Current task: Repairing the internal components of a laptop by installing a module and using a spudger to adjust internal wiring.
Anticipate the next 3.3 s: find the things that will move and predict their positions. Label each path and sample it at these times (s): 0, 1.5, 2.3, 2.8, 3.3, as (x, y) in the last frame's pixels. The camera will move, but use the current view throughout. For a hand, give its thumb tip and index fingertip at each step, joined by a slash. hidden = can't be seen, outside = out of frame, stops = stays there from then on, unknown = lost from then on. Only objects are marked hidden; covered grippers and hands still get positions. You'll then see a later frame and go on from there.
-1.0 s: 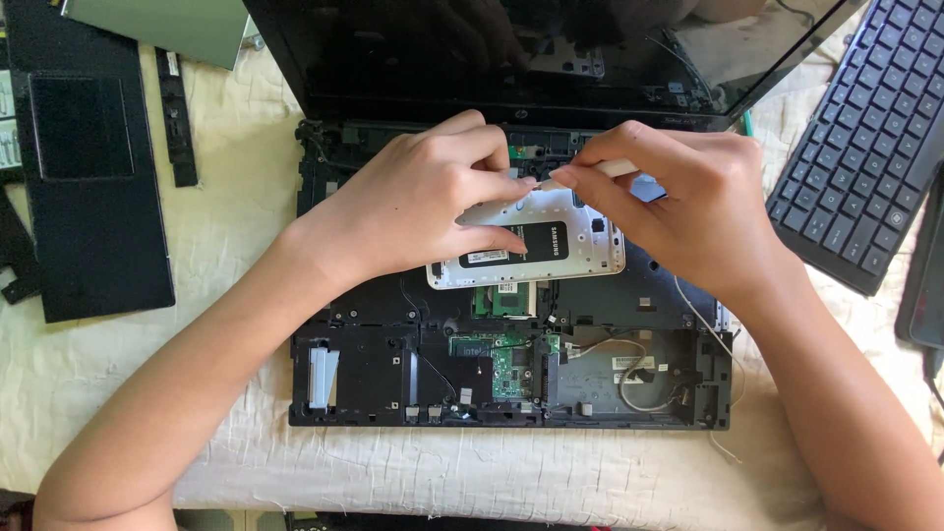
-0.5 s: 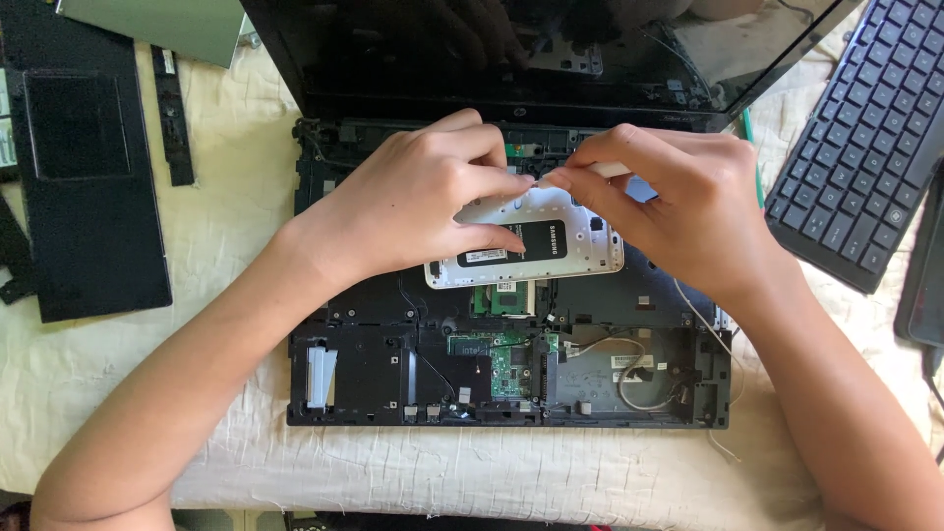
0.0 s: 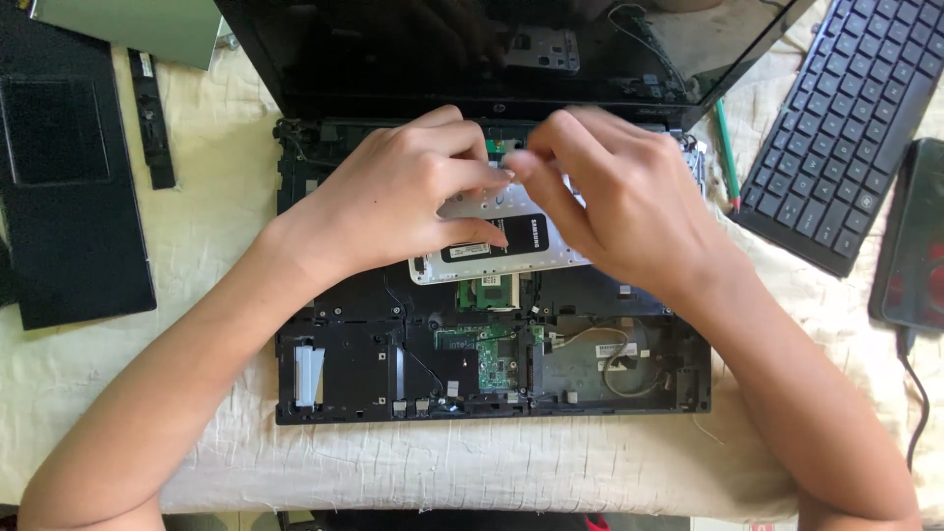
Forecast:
left hand: (504, 242)/(480, 198) (504, 245)/(478, 187) (504, 247)/(486, 192) (504, 247)/(473, 196) (500, 249)/(458, 202)
right hand: (518, 169)/(553, 169) (501, 164)/(515, 139) (512, 165)/(524, 157) (528, 171)/(538, 177) (528, 159)/(558, 176)

